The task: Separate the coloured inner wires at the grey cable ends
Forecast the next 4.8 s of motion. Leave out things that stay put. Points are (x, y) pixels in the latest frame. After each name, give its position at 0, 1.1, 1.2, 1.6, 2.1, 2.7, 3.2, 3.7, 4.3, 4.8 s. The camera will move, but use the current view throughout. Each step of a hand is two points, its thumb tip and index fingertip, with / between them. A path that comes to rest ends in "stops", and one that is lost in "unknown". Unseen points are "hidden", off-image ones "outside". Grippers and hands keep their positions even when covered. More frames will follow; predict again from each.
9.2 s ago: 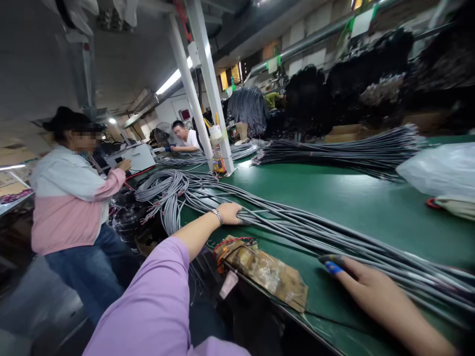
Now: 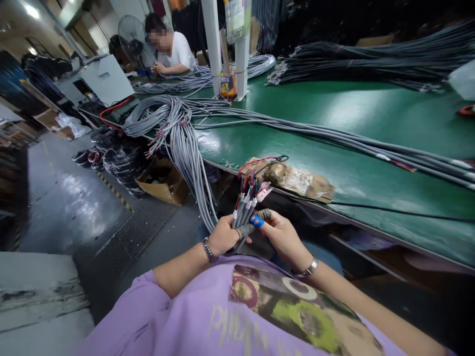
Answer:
bunch of grey cables with coloured inner wires: (243, 213) (225, 205) (228, 207) (235, 209) (236, 209) (234, 208) (230, 202) (239, 195) stops
left hand: (258, 226)/(251, 229) (246, 214)/(242, 222) (249, 217)/(244, 226) (255, 221)/(248, 231) (254, 221)/(249, 232) (254, 220)/(250, 230) (252, 214)/(247, 222) (263, 208)/(255, 216) stops
right hand: (251, 217)/(256, 222) (256, 219)/(252, 225) (255, 216)/(250, 221) (249, 215)/(251, 221) (250, 216)/(251, 221) (251, 213)/(255, 222) (275, 198)/(264, 208) (276, 188)/(269, 197) (271, 186)/(261, 194) (273, 182)/(258, 191)

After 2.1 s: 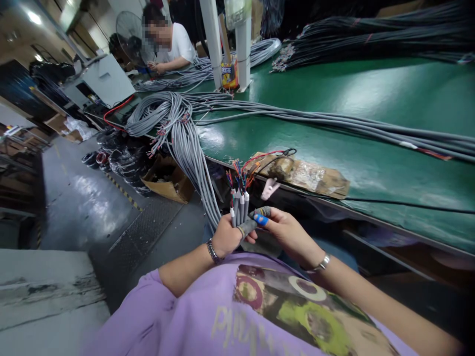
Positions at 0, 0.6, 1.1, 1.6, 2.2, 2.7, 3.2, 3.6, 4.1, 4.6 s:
bunch of grey cables with coloured inner wires: (240, 208) (237, 207) (232, 201) (242, 193) (242, 192) (243, 192) (241, 195) (240, 196) (243, 195) (239, 199)
left hand: (259, 221)/(254, 231) (258, 219)/(254, 230) (256, 213)/(251, 221) (268, 207)/(260, 215) (266, 205)/(259, 213) (267, 205)/(260, 213) (266, 209)/(260, 216) stops
right hand: (253, 216)/(255, 221) (254, 213)/(260, 221) (282, 195)/(270, 206) (282, 185)/(275, 195) (276, 183)/(266, 191) (278, 178)/(263, 188) (283, 179)/(265, 191) (279, 183)/(267, 192) stops

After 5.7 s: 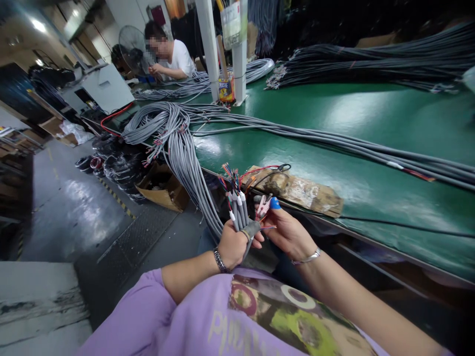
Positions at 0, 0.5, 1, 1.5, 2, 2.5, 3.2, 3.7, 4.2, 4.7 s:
bunch of grey cables with coloured inner wires: (238, 212) (237, 215) (237, 218) (243, 221) (236, 213) (240, 209) (241, 210) (238, 212) (236, 211) (237, 208)
left hand: (261, 221)/(258, 231) (261, 223)/(259, 233) (260, 227)/(259, 237) (263, 233)/(259, 236) (259, 225)/(256, 234) (265, 221)/(261, 229) (266, 221)/(262, 230) (264, 224)/(260, 231) (262, 219)/(260, 227) (260, 218)/(259, 227)
right hand: (272, 197)/(260, 203) (275, 197)/(259, 205) (265, 219)/(257, 227) (256, 228)/(259, 233) (274, 203)/(263, 214) (271, 196)/(252, 202) (272, 197)/(256, 204) (278, 196)/(259, 205) (274, 199)/(262, 206) (273, 199)/(262, 211)

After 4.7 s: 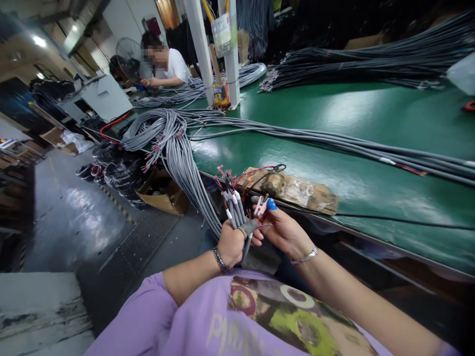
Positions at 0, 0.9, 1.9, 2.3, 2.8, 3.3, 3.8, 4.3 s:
bunch of grey cables with coloured inner wires: (235, 210) (248, 224) (240, 210) (239, 213) (237, 218) (236, 223) (226, 217) (225, 216)
left hand: (258, 218)/(257, 227) (269, 239)/(263, 244) (263, 219)/(260, 227) (261, 221)/(259, 230) (257, 226)/(256, 234) (257, 235)/(254, 245) (248, 222)/(249, 232) (248, 224)/(247, 232)
right hand: (269, 199)/(259, 212) (256, 230)/(257, 234) (271, 197)/(253, 211) (272, 199)/(257, 208) (260, 233)/(263, 237) (253, 228)/(258, 238) stops

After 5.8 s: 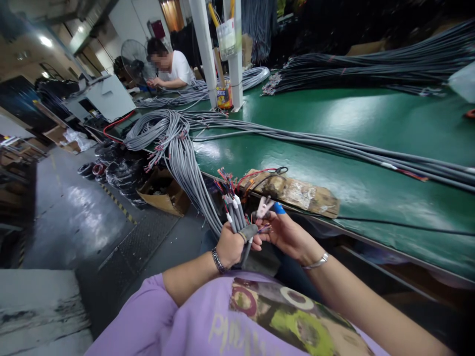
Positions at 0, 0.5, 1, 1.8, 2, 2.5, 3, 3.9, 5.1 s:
bunch of grey cables with coloured inner wires: (236, 215) (249, 227) (242, 222) (235, 221) (235, 221) (233, 215) (237, 219) (239, 221) (239, 216)
left hand: (260, 225)/(255, 234) (268, 243)/(261, 246) (264, 235)/(258, 239) (256, 231)/(253, 235) (256, 230)/(254, 236) (254, 228)/(250, 233) (258, 236)/(254, 240) (262, 232)/(256, 237) (260, 232)/(256, 239)
right hand: (273, 203)/(260, 219) (255, 233)/(259, 237) (260, 235)/(266, 240) (258, 234)/(263, 239) (258, 232)/(261, 236) (259, 235)/(260, 237) (260, 231)/(260, 232) (259, 233)/(265, 238) (272, 217)/(272, 223)

